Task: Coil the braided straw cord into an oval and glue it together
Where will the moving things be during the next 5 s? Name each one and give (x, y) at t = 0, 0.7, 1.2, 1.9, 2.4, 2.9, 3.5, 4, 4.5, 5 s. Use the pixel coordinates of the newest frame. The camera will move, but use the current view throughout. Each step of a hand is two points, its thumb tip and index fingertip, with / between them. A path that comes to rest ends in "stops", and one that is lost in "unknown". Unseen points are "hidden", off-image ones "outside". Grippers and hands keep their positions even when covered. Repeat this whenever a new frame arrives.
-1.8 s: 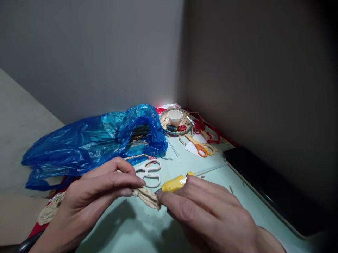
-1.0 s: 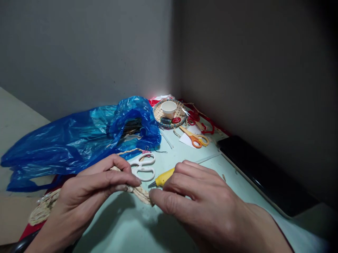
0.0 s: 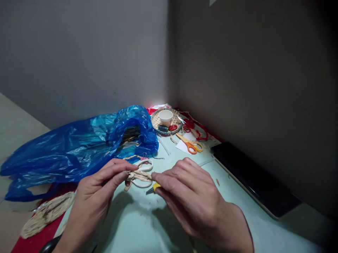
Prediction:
braided straw cord coil: (139, 176) (144, 189) (145, 184) (160, 199) (172, 187) (162, 188) (155, 197) (151, 205) (158, 205) (156, 199)
left hand: (129, 169)/(134, 170) (145, 181)/(147, 182) (143, 187)/(153, 181) unknown
right hand: (159, 189)/(152, 182) (162, 178)/(159, 180) (156, 196)/(154, 185) (151, 204)/(142, 185) (159, 182)/(174, 171) (153, 187)/(162, 172) (149, 215)/(151, 201) (141, 231)/(148, 216) (140, 245)/(146, 223) (146, 217)/(153, 214)

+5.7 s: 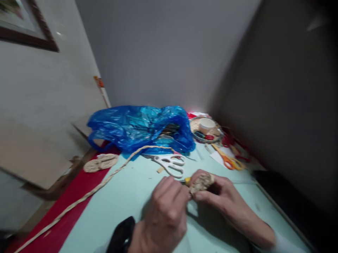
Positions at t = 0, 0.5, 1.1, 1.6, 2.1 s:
braided straw cord coil: (201, 184) (207, 179) (210, 180) (187, 171) (165, 168)
left hand: (184, 192)/(192, 201) (196, 190)/(198, 203) (188, 176)/(181, 170) (198, 182)/(190, 167) (180, 179)/(174, 172)
right hand: (192, 191)/(195, 192) (210, 183)/(201, 179) (212, 185)/(196, 172) (208, 172)/(196, 172) (188, 219)/(185, 224)

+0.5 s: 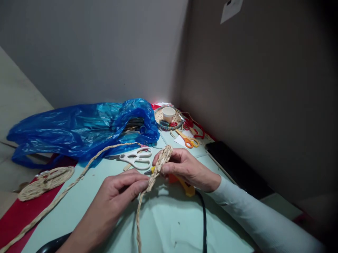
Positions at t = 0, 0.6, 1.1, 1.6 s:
braided straw cord coil: (159, 165) (159, 166) (141, 163) (118, 167)
left hand: (149, 179)/(153, 190) (142, 168)/(140, 164) (149, 171)/(146, 158) (133, 174)/(129, 168)
right hand: (158, 168)/(155, 167) (158, 170)/(149, 162) (156, 159)/(150, 161) (145, 208)/(144, 214)

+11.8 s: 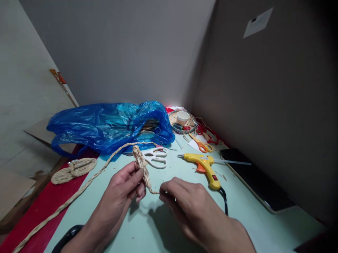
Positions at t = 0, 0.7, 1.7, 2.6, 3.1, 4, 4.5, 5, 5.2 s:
braided straw cord coil: (142, 166) (150, 174) (151, 174) (151, 169) (155, 173) (160, 176) (160, 176) (160, 180) (161, 182)
left hand: (149, 168)/(150, 168) (159, 178)/(152, 182) (156, 177)/(153, 185) (160, 181)/(159, 183) (162, 188)/(163, 184) (163, 188)/(165, 188) (164, 185)/(161, 198) (165, 189)/(164, 196) (165, 190)/(165, 196)
right hand: (166, 197)/(162, 203) (162, 184)/(161, 186) (165, 191)/(163, 198) (165, 188)/(165, 196) (164, 187)/(163, 190) (166, 180)/(169, 184) (165, 181)/(173, 182) (168, 180)/(170, 184) (169, 180)/(168, 181)

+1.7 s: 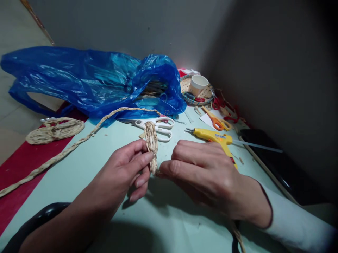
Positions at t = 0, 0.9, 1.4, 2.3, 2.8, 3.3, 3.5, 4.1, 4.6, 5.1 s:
braided straw cord coil: (152, 146) (152, 139) (158, 145) (163, 150) (164, 150) (163, 155) (164, 157) (166, 151) (168, 152) (174, 135)
left hand: (158, 151)/(152, 160) (163, 156)/(162, 158) (166, 166)/(167, 160) (166, 165)/(167, 165) (168, 162)/(162, 176) (169, 166)/(166, 173) (169, 168)/(167, 174) (165, 159)/(168, 159) (166, 155)/(164, 146) (129, 129)/(130, 125)
right hand: (171, 171)/(166, 177) (173, 168)/(169, 176) (170, 165)/(168, 168) (172, 156)/(174, 161) (170, 157)/(181, 159) (175, 156)/(176, 161) (176, 156)/(174, 158) (176, 150)/(181, 152) (178, 155)/(170, 129) (183, 139)/(180, 128)

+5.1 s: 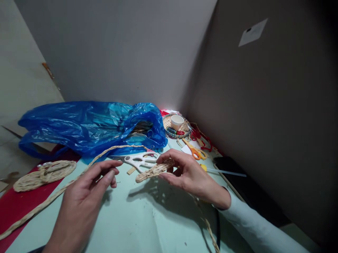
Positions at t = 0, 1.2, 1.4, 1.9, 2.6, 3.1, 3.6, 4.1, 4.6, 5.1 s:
braided straw cord coil: (154, 171) (152, 190) (151, 184) (146, 189) (147, 192) (151, 185) (145, 181) (139, 175) (143, 178) (152, 176)
left hand: (118, 170)/(119, 165) (135, 197)/(147, 193) (143, 201)/(145, 177) (142, 186)/(142, 193) (145, 191)/(143, 209) (137, 187)/(137, 171) (136, 191)/(140, 188) (134, 185)/(134, 180) (134, 188)/(138, 188) (140, 192)/(136, 171)
right hand: (161, 175)/(158, 165) (151, 200)/(147, 187) (153, 193)/(149, 179) (153, 197)/(147, 185) (152, 199)/(146, 187) (156, 192)/(152, 182) (152, 196)/(150, 170) (155, 199)/(155, 206) (154, 186)/(157, 183) (155, 182)/(157, 173)

